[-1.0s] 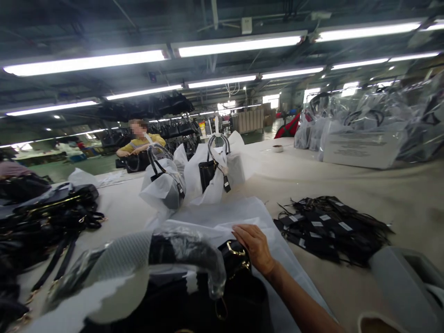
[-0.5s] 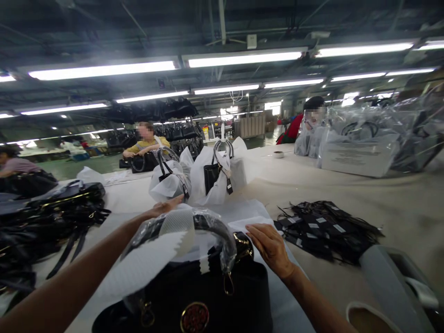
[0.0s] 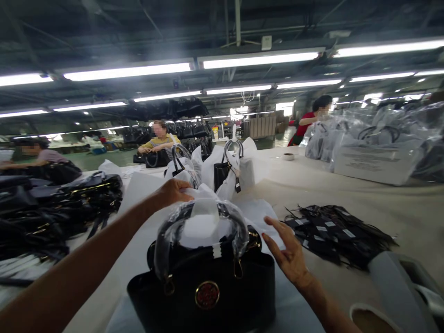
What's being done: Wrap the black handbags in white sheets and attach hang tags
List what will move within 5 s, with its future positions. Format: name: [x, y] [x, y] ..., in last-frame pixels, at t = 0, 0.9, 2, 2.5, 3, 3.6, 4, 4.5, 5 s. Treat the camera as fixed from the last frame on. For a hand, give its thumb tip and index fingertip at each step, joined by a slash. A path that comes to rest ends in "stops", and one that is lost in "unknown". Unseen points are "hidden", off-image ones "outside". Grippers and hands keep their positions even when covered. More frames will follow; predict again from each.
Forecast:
black handbag with gold emblem: [205, 282] [205, 282] [205, 282] [205, 282] [207, 295] [204, 296] [196, 310] [198, 303] [203, 298]
white wrapping sheet: [201, 222] [152, 248] [159, 245] [174, 230] [114, 259] [182, 267] [206, 261] [203, 271] outside
left hand: [196, 196]/[193, 194] [156, 214]/[168, 224] [167, 239]/[187, 226] [155, 213]/[175, 194] [177, 230]/[182, 225] [163, 211]/[170, 209] [168, 252]/[171, 234] [200, 317]/[196, 323] [208, 304]/[215, 296]

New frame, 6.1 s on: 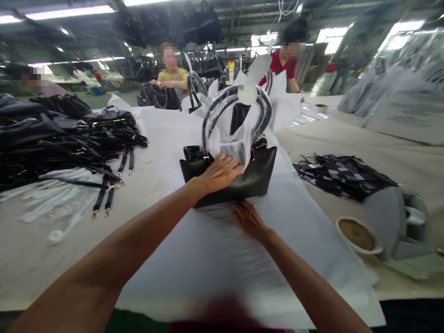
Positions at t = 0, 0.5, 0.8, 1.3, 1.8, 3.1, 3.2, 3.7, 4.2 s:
black handbag with gold emblem: [229, 174] [227, 173] [228, 175] [229, 174] [229, 175] [223, 159] [225, 158] [220, 166] [220, 166]
white wrapping sheet: [229, 227] [237, 223] [235, 226] [235, 230] [237, 230] [234, 175] [238, 173] [232, 174] [227, 175]
left hand: [236, 169]/[238, 171] [240, 175]/[237, 173] [238, 176]/[238, 174] [238, 175]/[237, 173] [238, 175]/[237, 173] [246, 177]/[247, 178] [242, 182]/[247, 166] [239, 160]/[238, 153] unknown
right hand: [235, 212]/[230, 205] [344, 251]/[354, 237] [350, 237]/[349, 236] [264, 311]/[261, 286] [261, 298]/[257, 259] [245, 143]/[247, 150] [244, 141]/[245, 149] [243, 145]/[238, 140] [232, 170]/[234, 170]

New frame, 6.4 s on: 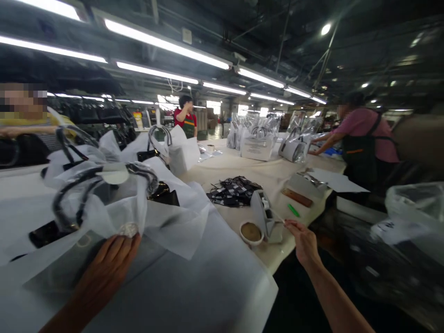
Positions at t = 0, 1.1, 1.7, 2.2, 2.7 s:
white wrapping sheet: [121, 240] [120, 254] [119, 245] stops
piece of clear tape: [277, 219] [118, 242] [124, 233] [125, 236] [131, 235]
left hand: [131, 262]/[140, 238] [133, 261]/[140, 243] [122, 267]/[135, 251] [119, 269]/[136, 251] [118, 271]/[134, 252]
right hand: [286, 229]/[284, 228] [120, 243]/[128, 254] [128, 228]/[138, 244] [132, 236]/[136, 249] [138, 240]/[145, 257]

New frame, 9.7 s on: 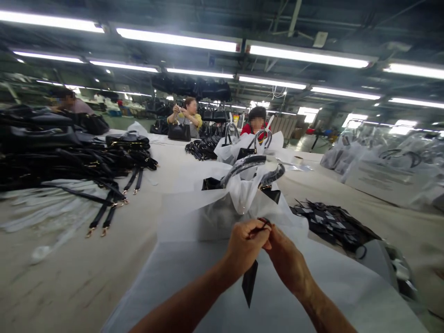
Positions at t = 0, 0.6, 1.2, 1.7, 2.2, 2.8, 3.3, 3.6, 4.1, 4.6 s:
black hang tag: [250, 280] [244, 271] [232, 220] [241, 214] [234, 212] [238, 214] [243, 219] [246, 222] [231, 220] [233, 215]
left hand: [271, 231]/[273, 235] [235, 211]/[240, 202] [218, 182]/[223, 180] [229, 176]/[227, 183] [228, 178]/[225, 181] [211, 167]/[208, 173] unknown
right hand: [272, 226]/[259, 222] [246, 219]/[243, 227] [232, 184]/[233, 194] [234, 183]/[235, 193] [229, 185]/[229, 191] [230, 194]/[231, 190] unknown

